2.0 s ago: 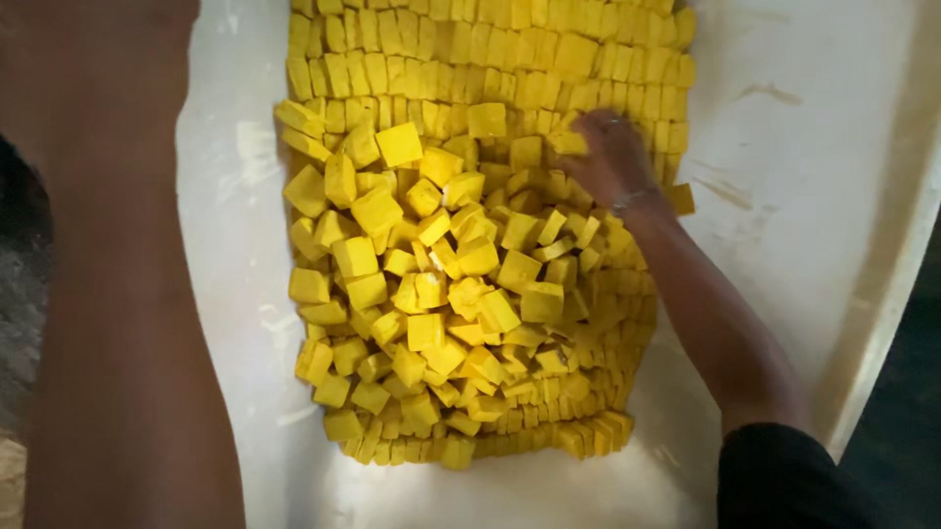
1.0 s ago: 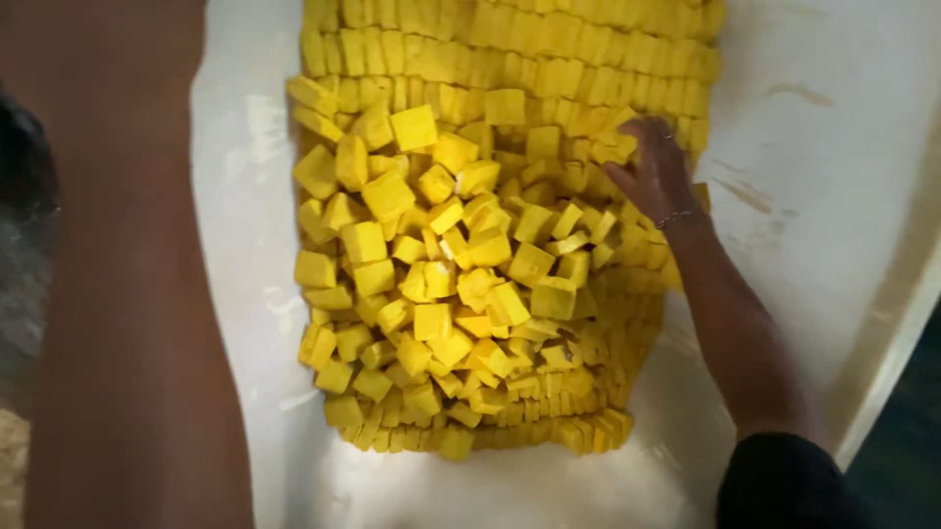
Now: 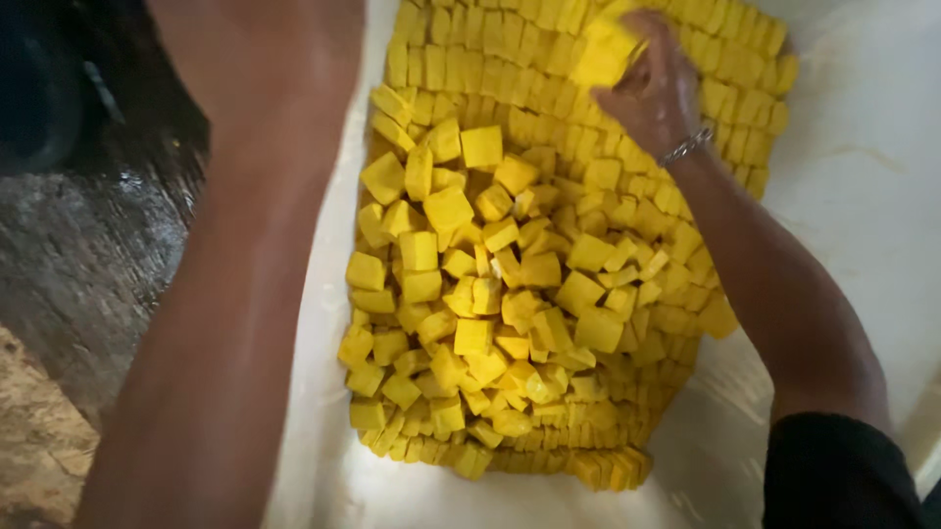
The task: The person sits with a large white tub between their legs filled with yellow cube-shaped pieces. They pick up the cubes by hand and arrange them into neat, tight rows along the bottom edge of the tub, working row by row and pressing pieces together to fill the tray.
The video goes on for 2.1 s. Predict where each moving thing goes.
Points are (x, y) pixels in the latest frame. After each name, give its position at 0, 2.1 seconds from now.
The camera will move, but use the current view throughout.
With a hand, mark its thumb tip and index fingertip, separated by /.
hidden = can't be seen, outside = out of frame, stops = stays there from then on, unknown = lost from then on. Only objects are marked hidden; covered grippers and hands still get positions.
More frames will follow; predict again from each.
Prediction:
right hand: (593, 92)/(614, 29) (578, 172)/(568, 167)

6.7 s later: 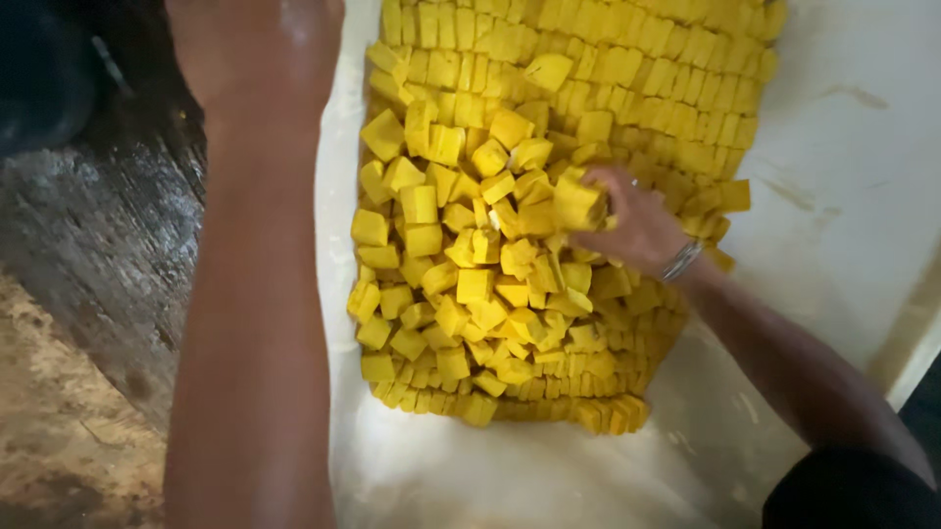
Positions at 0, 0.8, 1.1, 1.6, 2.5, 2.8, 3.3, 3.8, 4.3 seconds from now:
stack of yellow tofu cubes: (579, 203) (635, 67) (622, 56) (600, 93) (664, 106) (694, 118) (676, 111) (572, 103) (574, 100)
yellow tofu cube: (548, 72) (548, 72) (548, 72) (548, 72) (538, 78) (535, 80) (597, 90) hidden hidden
left hand: outside outside/(247, 32) outside/(250, 30) unknown
right hand: (576, 237)/(591, 181) (627, 85)/(660, 53) (613, 81)/(654, 27) (571, 138)/(624, 74) (653, 129)/(678, 100) (684, 145)/(700, 115) (639, 155)/(721, 100) (553, 162)/(603, 96) (552, 167)/(610, 87)

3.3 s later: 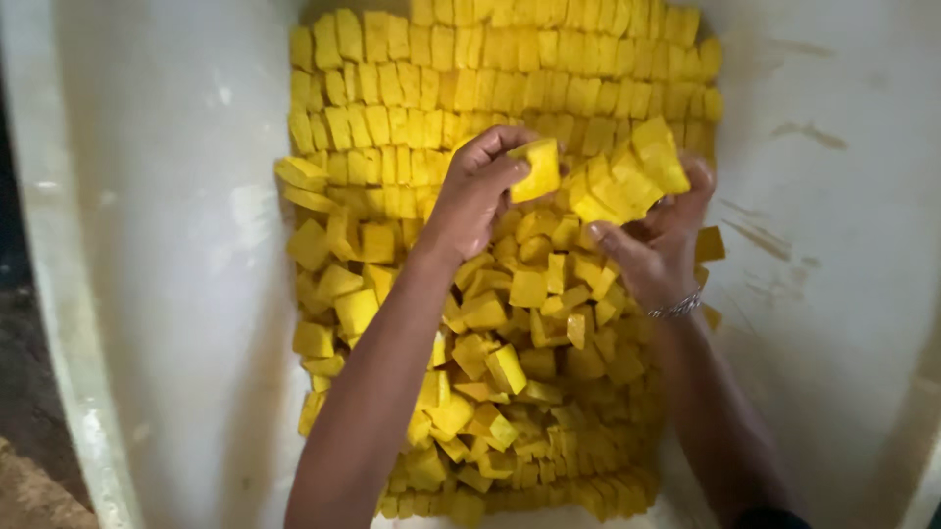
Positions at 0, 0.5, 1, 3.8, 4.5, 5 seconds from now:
stack of yellow tofu cubes: (628, 175) (519, 174) (523, 169) hidden hidden hidden
left hand: (534, 156)/(546, 146) (495, 126)/(509, 166) (488, 116)/(508, 137) unknown
right hand: (596, 226)/(674, 159) (514, 231)/(550, 163) (514, 236)/(557, 152) unknown

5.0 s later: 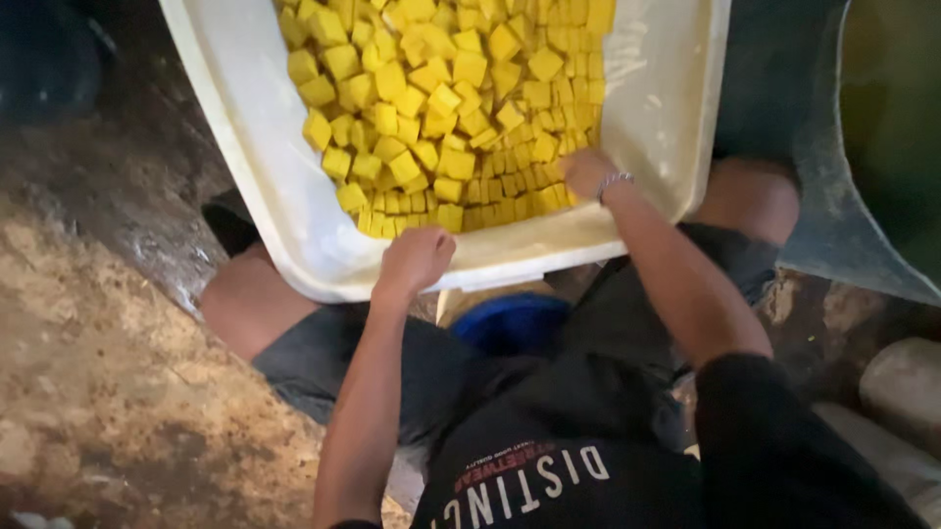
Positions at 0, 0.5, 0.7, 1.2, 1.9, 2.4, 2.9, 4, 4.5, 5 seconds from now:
yellow tofu cube: (448, 217) (448, 217) (455, 234) (472, 243) hidden hidden hidden hidden hidden hidden
stack of yellow tofu cubes: hidden hidden hidden hidden hidden hidden (524, 126) (500, 38) outside (459, 2)
left hand: (453, 239)/(447, 246) (438, 211)/(435, 211) (444, 222)/(441, 221) (477, 250)/(463, 231) (538, 240)/(531, 223) (529, 237)/(525, 215) (467, 189)/(470, 173) (270, 55)/(247, 50) (252, 41)/(229, 40) (257, 42)/(237, 44)
right hand: (563, 165)/(562, 169) (551, 162)/(537, 151) (537, 196)/(525, 184) (547, 233)/(545, 230) (559, 235)/(560, 231) (535, 168)/(527, 159) (523, 147)/(524, 127) (488, 44)/(504, 18) (460, 20)/outside (395, 85)/(404, 42)

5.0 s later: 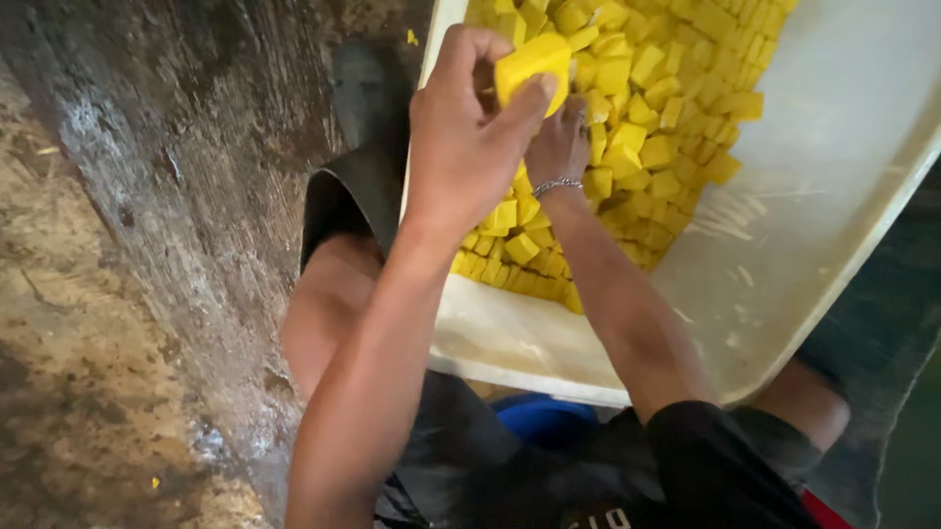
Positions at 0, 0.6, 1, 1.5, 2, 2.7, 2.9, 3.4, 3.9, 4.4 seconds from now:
stack of yellow tofu cubes: (680, 118) (735, 152) (749, 238) (595, 261) (549, 290) (567, 296) stops
small stack of yellow tofu cubes: (532, 73) (563, 139) (584, 200) (540, 240) hidden hidden hidden hidden hidden hidden
handful of yellow tofu cubes: hidden hidden hidden hidden hidden hidden (573, 191) (597, 167) (552, 184) (546, 150)
left hand: (545, 80)/(510, 59) (558, 101)/(564, 88) (582, 162)/(596, 166) (552, 228)/(529, 243) (496, 311)/(493, 299) (503, 289)/(513, 265) (499, 273)/(499, 263) (474, 220)/(475, 205) (470, 229)/(472, 212) (472, 201)/(457, 180)
right hand: (518, 118)/(551, 85) (643, 154)/(729, 94) (604, 213)/(679, 172) (550, 285)/(563, 227) (531, 308)/(511, 296) (565, 210)/(579, 200) (560, 190)/(575, 193) (578, 180)/(596, 168) (537, 203)/(553, 176) (525, 172)/(551, 136)

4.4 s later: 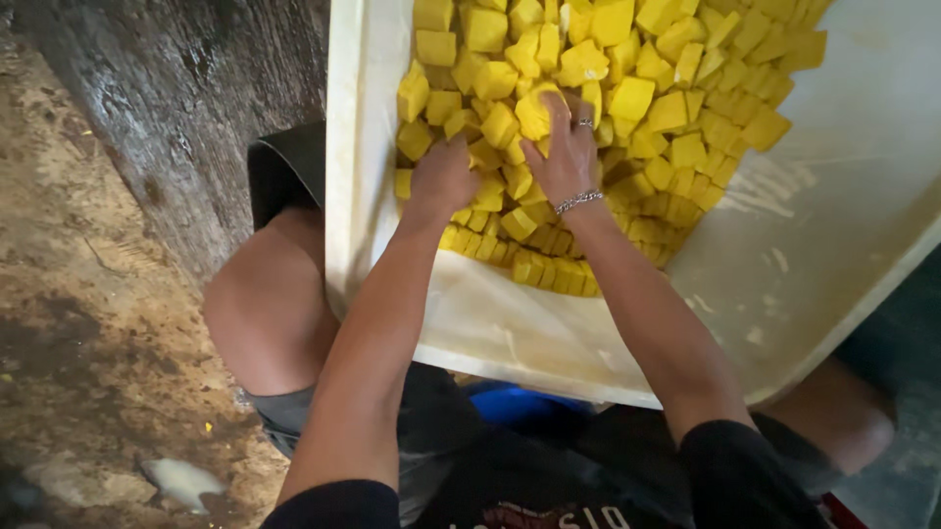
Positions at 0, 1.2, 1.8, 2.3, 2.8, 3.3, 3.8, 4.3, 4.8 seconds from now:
handful of yellow tofu cubes: (538, 113) (512, 137) (477, 243) (471, 252) (497, 258) stops
handful of yellow tofu cubes: hidden hidden hidden hidden hidden (563, 155) (637, 42) (637, 101) (639, 96)
left hand: (475, 172)/(460, 150) (493, 96)/(478, 62) (460, 213)/(460, 211) (448, 243)/(450, 238) (446, 249)/(451, 238) (416, 36)/outside (400, 19)/outside (380, 19)/outside (374, 17)/outside
right hand: (529, 139)/(553, 97) (515, 154)/(521, 111) (486, 263)/(459, 249) (466, 259)/(469, 249) (513, 230)/(522, 207) (575, 157)/(592, 145) (648, 39)/(657, 22) (646, 104)/(666, 81) (646, 107)/(658, 82)

